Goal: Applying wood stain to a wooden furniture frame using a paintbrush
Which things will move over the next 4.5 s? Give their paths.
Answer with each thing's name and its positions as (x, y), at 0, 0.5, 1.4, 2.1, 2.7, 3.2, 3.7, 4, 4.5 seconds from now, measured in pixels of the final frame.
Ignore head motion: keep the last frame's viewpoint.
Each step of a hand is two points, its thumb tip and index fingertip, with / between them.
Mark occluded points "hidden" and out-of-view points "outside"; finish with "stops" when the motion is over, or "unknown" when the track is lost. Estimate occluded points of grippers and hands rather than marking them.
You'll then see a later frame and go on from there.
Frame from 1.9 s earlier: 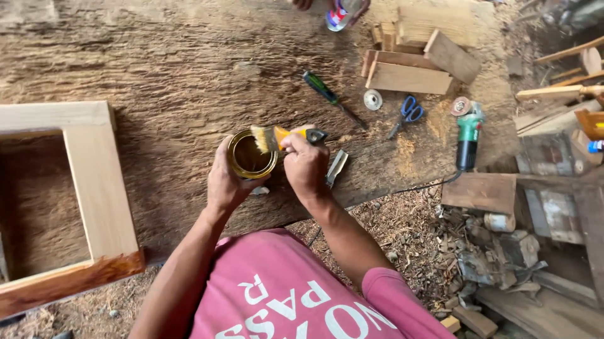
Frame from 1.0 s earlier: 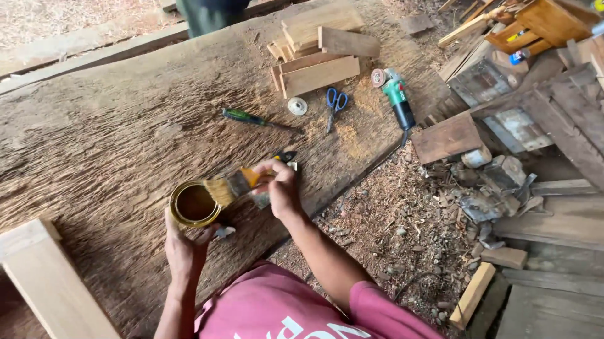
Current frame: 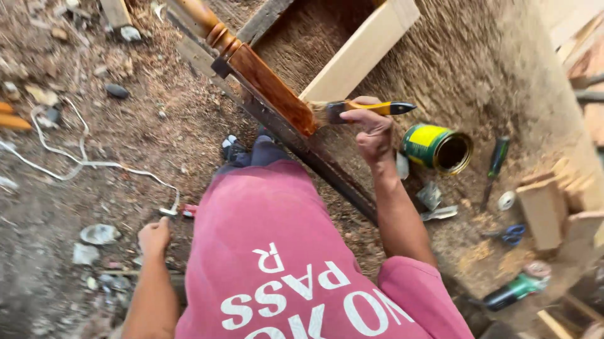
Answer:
paintbrush with yellow and black handle: (359, 110) (410, 32) (342, 98) (353, 100) (349, 121) (370, 109) (445, 27) (414, 57) (426, 45)
left hand: (171, 216)/(170, 225) (196, 194)/(197, 200) (220, 191)/(218, 196) (216, 190)/(215, 194) (218, 186)/(217, 191) (216, 186)/(214, 191) (213, 175)/(213, 182) stops
right hand: (343, 124)/(341, 117) (402, 34)/(390, 39) (329, 102)/(325, 112) (341, 101)/(336, 115) (345, 124)/(336, 135) (358, 110)/(351, 122) (434, 32)/(426, 32) (408, 70)/(399, 69) (417, 51)/(405, 54)

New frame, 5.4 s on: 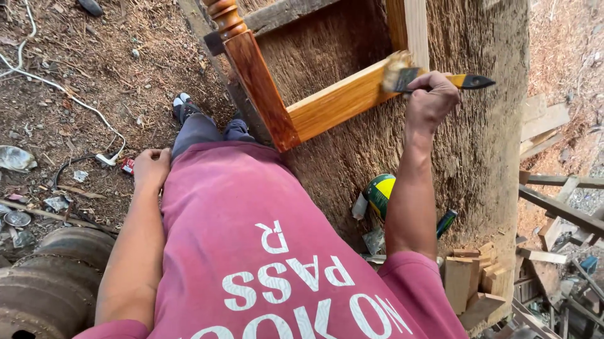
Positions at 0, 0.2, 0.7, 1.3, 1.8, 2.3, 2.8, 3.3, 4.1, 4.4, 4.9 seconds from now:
paintbrush with yellow and black handle: (436, 81) (441, 77) (429, 78) (363, 95) (401, 27) (368, 25) (380, 28) (308, 86) (353, 64) (369, 156) (378, 291)
left hand: (169, 150)/(165, 153) (169, 151)/(165, 153) (169, 152)/(165, 155) (166, 145)/(164, 145) (155, 83)/(158, 85) (155, 154)/(157, 161) (158, 141)/(157, 145) (158, 142)/(157, 146) (148, 136)/(151, 142) (188, 75)/(185, 65) (410, 168)/(430, 127)
right hand: (424, 86)/(411, 84) (427, 80)/(418, 78) (417, 76)/(409, 86) (348, 98)/(344, 106) (390, 34)/(383, 52) (355, 46)/(349, 64) (371, 52)/(358, 58) (308, 96)/(294, 107) (351, 63)/(353, 76) (358, 181)/(351, 161) (359, 299)/(362, 283)

